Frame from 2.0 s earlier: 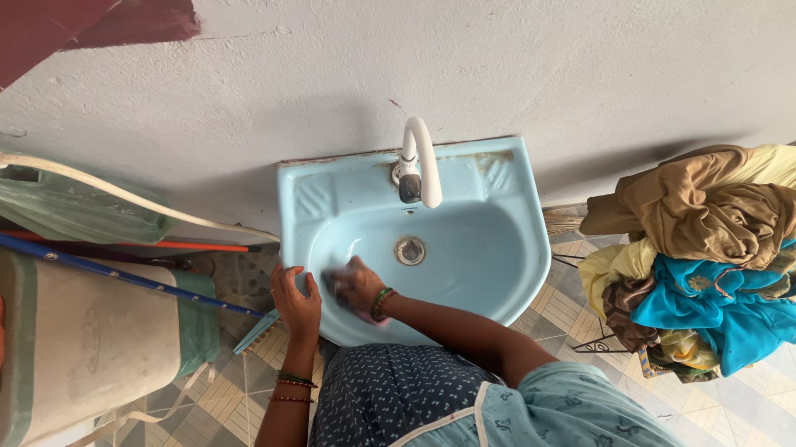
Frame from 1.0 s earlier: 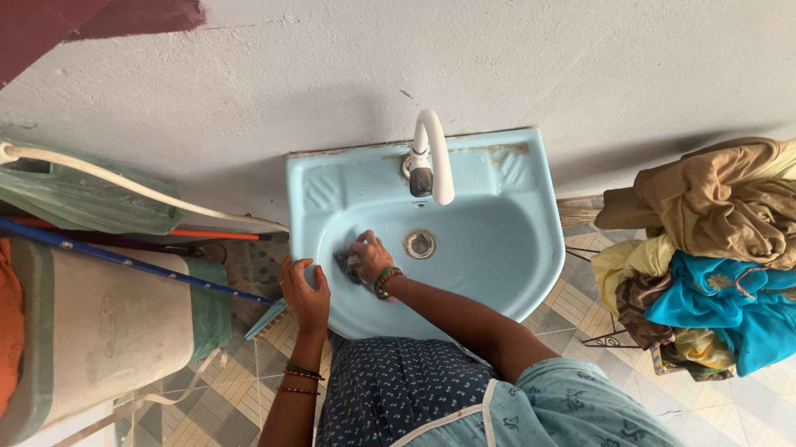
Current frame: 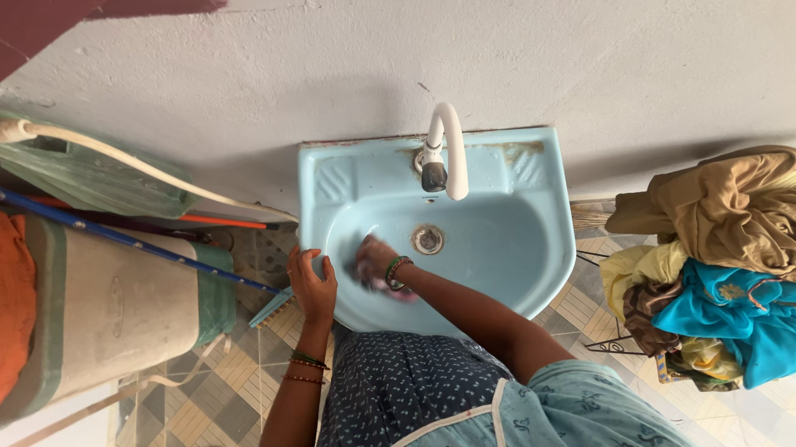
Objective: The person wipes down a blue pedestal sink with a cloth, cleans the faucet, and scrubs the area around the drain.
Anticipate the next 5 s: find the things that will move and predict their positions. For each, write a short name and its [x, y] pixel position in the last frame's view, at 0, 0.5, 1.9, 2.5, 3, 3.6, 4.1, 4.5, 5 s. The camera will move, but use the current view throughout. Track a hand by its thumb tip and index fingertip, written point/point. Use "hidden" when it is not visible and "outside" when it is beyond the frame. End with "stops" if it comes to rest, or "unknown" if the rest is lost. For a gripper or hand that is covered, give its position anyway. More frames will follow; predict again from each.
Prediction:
pink and dark patterned cloth: [371, 271] [377, 291] [367, 291] [387, 218] [399, 157] [380, 170] [379, 191] [480, 198] [453, 158]
left hand: [327, 260]/[317, 253] [327, 258]/[317, 253] [325, 262]/[315, 256] [324, 263]/[315, 257] [326, 266]/[315, 260] [325, 268]/[316, 262] [323, 267]/[314, 262] [320, 268]/[310, 262] [317, 276]/[307, 269]
right hand: [366, 256]/[362, 251] [360, 280]/[354, 274] [361, 284]/[358, 269] [395, 235]/[383, 214] [380, 164]/[386, 140] [375, 173]/[377, 158] [383, 208]/[372, 181] [477, 212]/[473, 186] [447, 176]/[447, 153]

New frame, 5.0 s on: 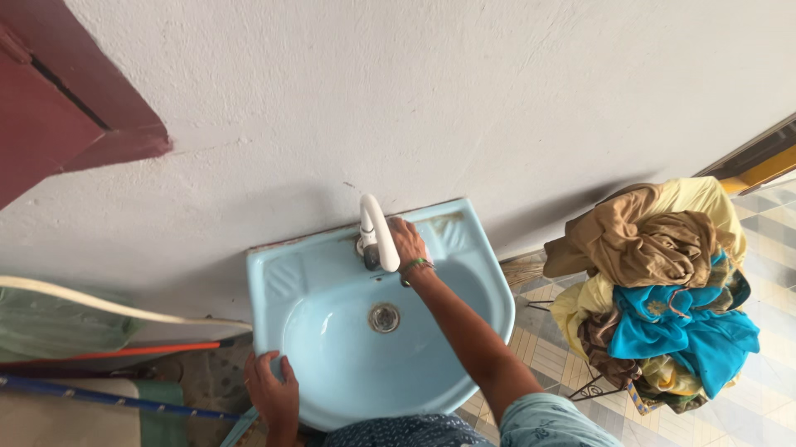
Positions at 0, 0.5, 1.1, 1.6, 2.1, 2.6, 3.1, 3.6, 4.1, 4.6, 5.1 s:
pink and dark patterned cloth: [397, 228] [406, 233] [431, 224] [488, 280] [464, 215] [455, 210] [403, 230] [469, 240] [441, 380] [452, 380] [468, 317]
left hand: [285, 361]/[274, 355] [304, 361]/[304, 348] [292, 364]/[295, 352] [289, 366]/[295, 355] [292, 367]/[299, 358] [287, 361]/[294, 353] stops
right hand: [394, 244]/[390, 225] [404, 239]/[408, 227] [423, 231]/[428, 220] [484, 289]/[477, 273] [450, 215]/[461, 207] [443, 216]/[450, 202] [399, 237]/[397, 224] [472, 242]/[469, 229] [437, 379]/[431, 372] [455, 395]/[440, 377] [454, 322]/[456, 310]

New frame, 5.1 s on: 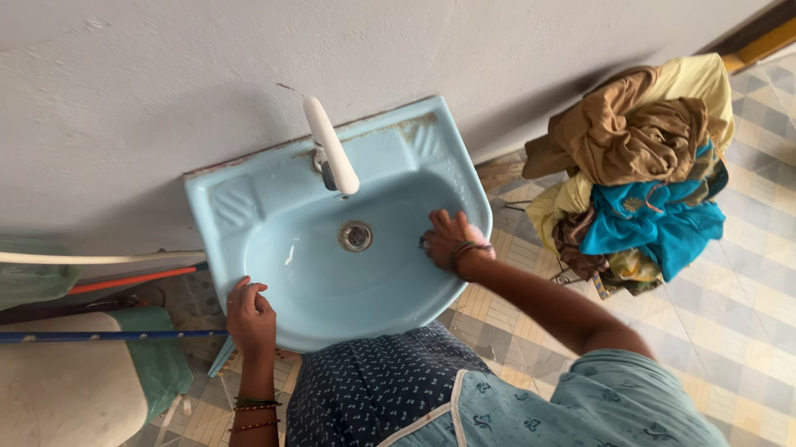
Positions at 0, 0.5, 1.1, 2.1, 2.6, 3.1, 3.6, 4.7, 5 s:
pink and dark patterned cloth: [445, 241] [373, 283] [303, 321] [262, 185] [275, 200] [304, 187] [380, 214] [352, 216] [331, 187]
left hand: [252, 294]/[262, 291] [251, 297]/[259, 293] [247, 293]/[240, 283] [245, 292]/[214, 286] stops
right hand: [430, 247]/[432, 234] [365, 292]/[363, 295] [298, 326]/[286, 313] [234, 196]/[215, 184] [259, 212]/[253, 191] [296, 206]/[287, 179] [367, 227]/[342, 210] [366, 222]/[339, 203] [339, 190]/[319, 171]

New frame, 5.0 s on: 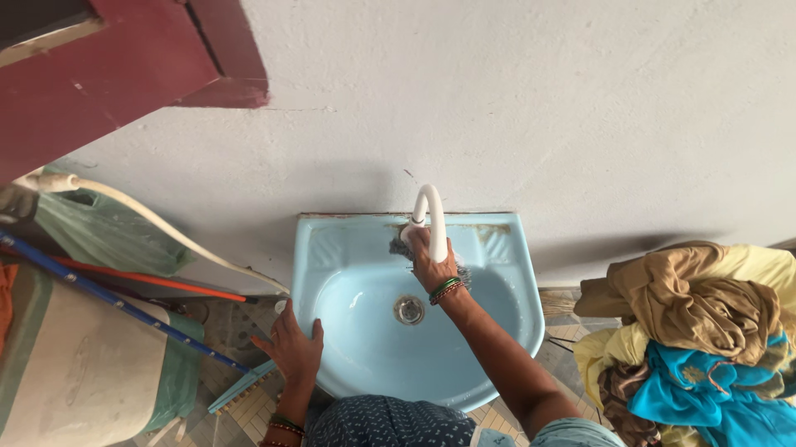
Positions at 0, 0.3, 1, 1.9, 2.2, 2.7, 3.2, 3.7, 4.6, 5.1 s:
pink and dark patterned cloth: [414, 248] [423, 279] [413, 248] [439, 283] [421, 273] [435, 269] [421, 240] [415, 245] [426, 247] [425, 248]
right hand: [419, 253]/[410, 233] [425, 282]/[416, 276] [415, 253]/[398, 239] [458, 259]/[446, 259] [447, 259]/[427, 247] [451, 258]/[459, 248] [413, 265]/[415, 233] [407, 261]/[404, 256] [413, 262]/[414, 255] [414, 246]/[420, 240]

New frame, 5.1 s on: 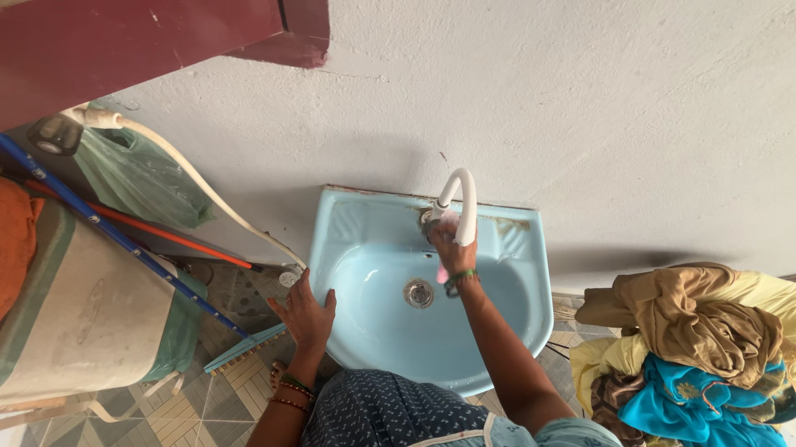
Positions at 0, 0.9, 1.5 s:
pink and dark patterned cloth: [443, 233] [440, 237] [469, 273]
right hand: [433, 231]/[439, 225] [433, 229]/[443, 223] [458, 267]/[466, 261]

